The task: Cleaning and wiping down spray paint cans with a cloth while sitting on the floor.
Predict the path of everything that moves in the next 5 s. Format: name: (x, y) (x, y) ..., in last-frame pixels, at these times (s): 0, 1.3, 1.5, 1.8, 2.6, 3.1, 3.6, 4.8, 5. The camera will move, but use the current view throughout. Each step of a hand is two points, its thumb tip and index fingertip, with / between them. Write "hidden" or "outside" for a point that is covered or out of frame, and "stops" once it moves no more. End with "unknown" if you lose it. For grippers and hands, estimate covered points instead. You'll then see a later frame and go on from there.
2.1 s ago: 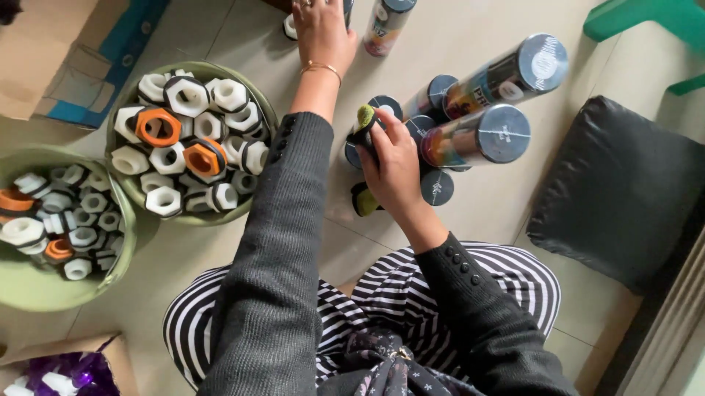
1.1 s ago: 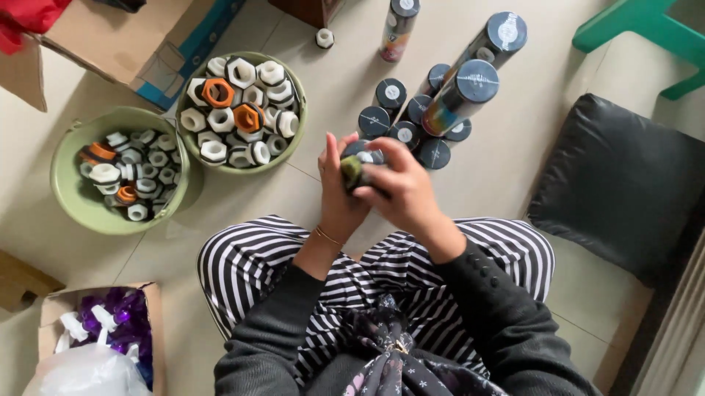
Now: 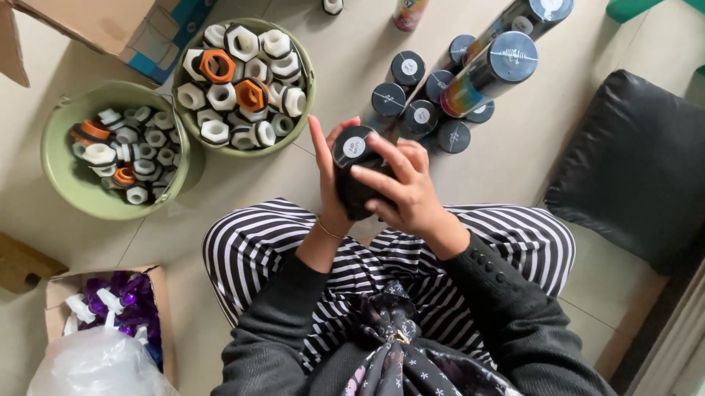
spray paint can with rainbow label and dark cap: (357, 163) (350, 133) (356, 131) (390, 153) (379, 158) (373, 129) (389, 148) (348, 132) (348, 141)
dark cloth with green patch: (363, 192) (381, 168) (378, 171) (404, 148) (401, 165) (388, 172) (403, 169) (379, 173) (392, 166)
left hand: (363, 158)/(313, 119) (353, 147)/(320, 115) (357, 150)/(329, 119) (384, 165)/(369, 129) (376, 165)/(354, 130) (350, 138)/(335, 120) (374, 164)/(369, 134) (340, 139)/(327, 118) (332, 144)/(330, 122)
right hand: (363, 208)/(351, 168) (373, 177)/(378, 129) (363, 183)/(382, 126) (392, 157)/(418, 102) (397, 155)/(386, 129) (382, 173)/(401, 125) (392, 167)/(426, 112) (362, 180)/(393, 125) (384, 170)/(399, 126)

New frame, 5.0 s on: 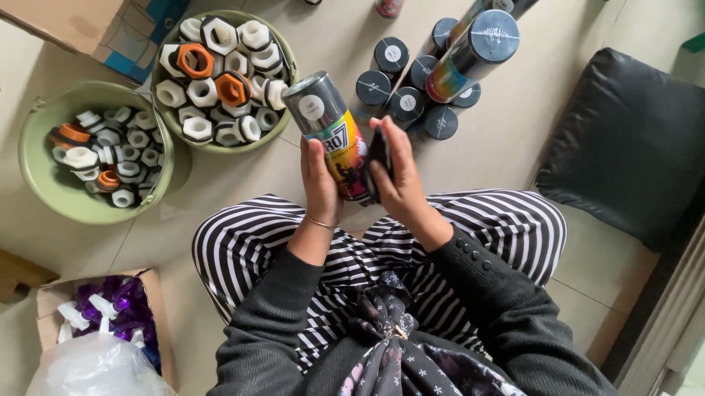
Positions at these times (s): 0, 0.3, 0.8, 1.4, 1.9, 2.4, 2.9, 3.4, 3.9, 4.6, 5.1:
spray paint can with rainbow label and dark cap: (333, 136) (345, 142) (348, 129) (340, 148) (346, 132) (350, 138) (345, 143) (349, 131) (350, 136) (357, 143) (330, 132)
dark cloth with green patch: (378, 160) (407, 160) (345, 151) (376, 192) (374, 163) (377, 184) (378, 168) (380, 160) (371, 149) (382, 149) (366, 157)
left hand: (316, 140)/(313, 117) (325, 142)/(324, 117) (345, 155)/(344, 130) (317, 150)/(304, 109) (353, 148)/(335, 120) (334, 137)/(324, 110) (350, 154)/(325, 115) (340, 137)/(320, 110) (339, 141)/(323, 113) (345, 149)/(337, 120) (293, 131)/(298, 108)
right hand: (370, 164)/(382, 118) (411, 135)/(430, 137) (347, 175)/(337, 137) (379, 151)/(346, 160) (350, 184)/(366, 127) (361, 173)/(362, 136) (355, 185)/(360, 141) (355, 172)/(373, 125) (354, 171)/(362, 117) (371, 154)/(374, 118) (344, 177)/(360, 123)

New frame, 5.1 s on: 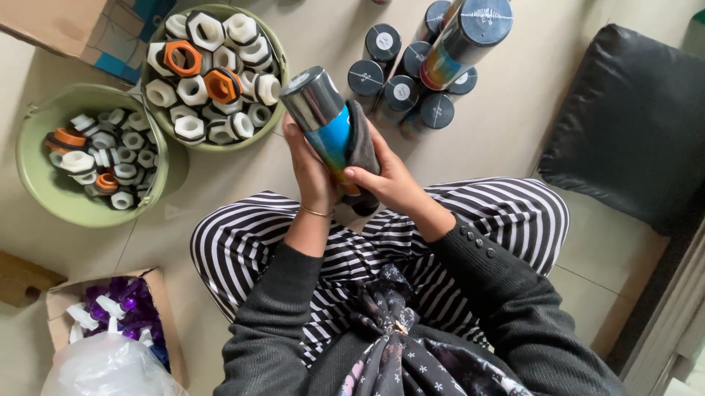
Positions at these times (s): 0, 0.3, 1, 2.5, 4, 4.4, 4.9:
spray paint can with rainbow label and dark cap: (325, 126) (326, 122) (349, 146) (302, 134) (319, 110) (309, 120) (349, 116)
dark cloth with green patch: (362, 152) (359, 147) (394, 122) (353, 174) (365, 208) (364, 209) (336, 167)
left hand: (286, 126)/(292, 103) (303, 131)/(299, 111) (304, 128)/(325, 109) (264, 119)/(301, 113) (295, 112)/(321, 103) (277, 109)/(312, 103) (338, 129)/(331, 109)
right hand: (340, 173)/(355, 117) (341, 175)/(350, 115) (391, 127)/(389, 123) (355, 174)/(353, 135) (371, 189)/(348, 153) (363, 184)/(342, 150) (335, 189)/(326, 150)

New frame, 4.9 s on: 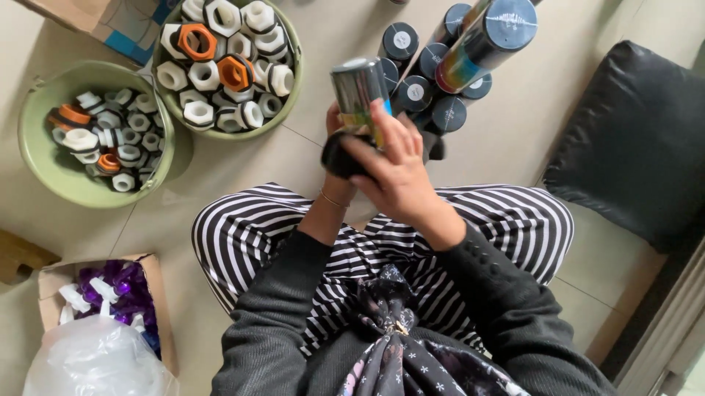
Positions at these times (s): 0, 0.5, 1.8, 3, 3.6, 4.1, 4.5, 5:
spray paint can with rainbow label and dark cap: (362, 108) (370, 134) (382, 140) (404, 38) (438, 37) stops
spray paint can with rainbow label and dark cap: hidden hidden outside outside outside (389, 13) (375, 41) (353, 84)
dark cloth with green patch: (350, 156) (394, 119) (407, 153) (448, 113) (458, 105) (465, 109) (467, 95) (459, 122)
left hand: (351, 120)/(343, 101) (358, 128)/(351, 102) (366, 140)/(356, 111) (423, 71)/(380, 10) (425, 48)/outside outside unknown
right hand: (348, 178)/(342, 138) (398, 116)/(383, 97) (412, 116)/(388, 126) (457, 102)/(445, 97) (461, 104)/(456, 100) (468, 117)/(465, 99) (468, 105)/(462, 90) (478, 124)/(451, 103)

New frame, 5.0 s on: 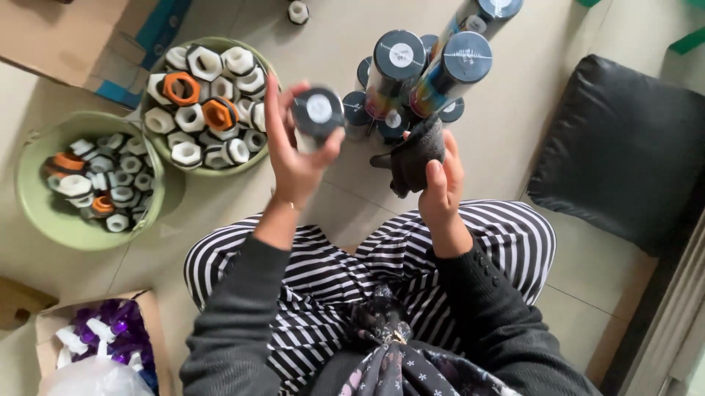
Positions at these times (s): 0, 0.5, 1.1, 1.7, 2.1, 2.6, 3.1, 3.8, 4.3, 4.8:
spray paint can with rainbow label and dark cap: (316, 121) (352, 178) (345, 182) (342, 178) (328, 182) (337, 152) (347, 155) (360, 166) (347, 162) (346, 150)
dark cloth with green patch: (414, 157) (344, 186) (361, 177) (355, 189) (364, 209) (361, 204) (364, 193) (373, 189) (364, 207) (362, 200)
left hand: (348, 129)/(274, 77) (371, 199)/(325, 152) (380, 201)/(332, 155) (345, 185)/(297, 140) (297, 165)/(265, 127) (348, 170)/(293, 140) (353, 180)/(326, 149) (353, 186)/(338, 152) (349, 178)/(331, 143) (340, 169)/(336, 144)
right hand: (431, 159)/(406, 139) (358, 188)/(351, 182) (370, 170)/(361, 141) (354, 194)/(353, 150) (362, 180)/(347, 168) (360, 191)/(365, 150) (349, 195)/(369, 145) (365, 180)/(374, 139) (363, 182)/(366, 147) (345, 197)/(373, 147)

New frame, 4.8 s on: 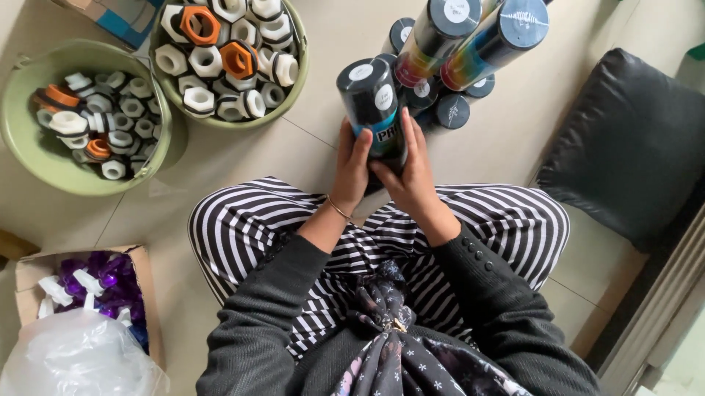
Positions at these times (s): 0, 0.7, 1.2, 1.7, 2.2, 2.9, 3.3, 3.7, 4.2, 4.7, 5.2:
spray paint can with rainbow label and dark cap: (374, 116) (375, 130) (386, 122) (393, 145) (373, 126) (378, 130) (366, 131) (353, 133) (351, 118) (351, 110) (377, 115)
dark cloth with green patch: (388, 167) (400, 161) (379, 145) (414, 165) (385, 164) (388, 186) (408, 154) (392, 164) (382, 199) (382, 191) (363, 168)
left hand: (370, 132)/(367, 107) (342, 119)/(377, 116) (368, 142)/(385, 131) (373, 141)/(369, 112) (347, 120)/(351, 108) (349, 125)/(358, 93) (330, 121)/(374, 116) (314, 119)/(356, 120) (322, 108)/(342, 108) (334, 109)/(347, 106) (347, 122)/(382, 119)
right hand: (369, 164)/(405, 112) (405, 128)/(393, 137) (377, 178)/(376, 129) (417, 128)/(415, 98) (361, 169)/(400, 110) (393, 155)/(390, 123) (425, 124)/(409, 135) (381, 162)/(378, 153) (389, 166)/(386, 168) (394, 156)/(390, 156) (369, 180)/(360, 161)

